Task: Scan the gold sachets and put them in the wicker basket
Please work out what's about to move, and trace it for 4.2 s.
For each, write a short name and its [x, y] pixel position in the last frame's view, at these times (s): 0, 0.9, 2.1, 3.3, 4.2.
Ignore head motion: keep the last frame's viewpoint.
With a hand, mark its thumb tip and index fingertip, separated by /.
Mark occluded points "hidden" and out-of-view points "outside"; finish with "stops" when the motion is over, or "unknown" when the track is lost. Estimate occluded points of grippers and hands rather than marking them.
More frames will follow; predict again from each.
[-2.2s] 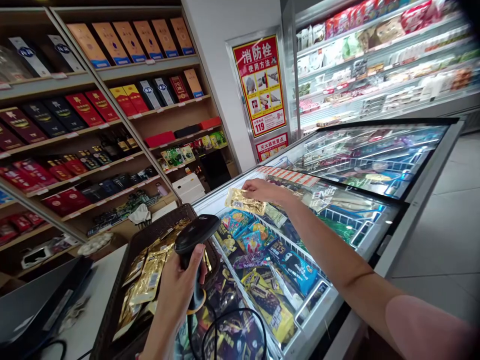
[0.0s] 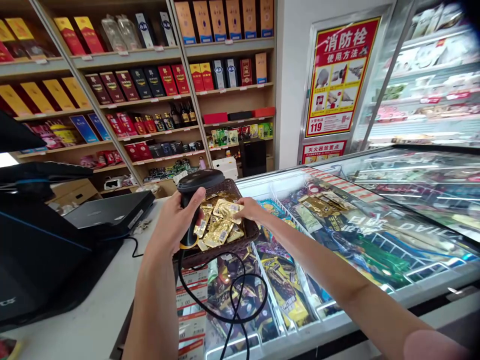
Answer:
black handheld barcode scanner: [197, 194] [254, 206] [193, 194] [253, 203] [251, 202]
gold sachet: [227, 210] [296, 194] hidden hidden hidden
left hand: [206, 190]/[201, 200] [264, 211]/[249, 225] [207, 193]/[195, 205] [264, 206]/[253, 217] [259, 205]/[247, 219]
right hand: [233, 218]/[234, 209] [285, 177]/[284, 177] [260, 194]/[261, 189] [295, 181]/[299, 183] [292, 185]/[292, 188]

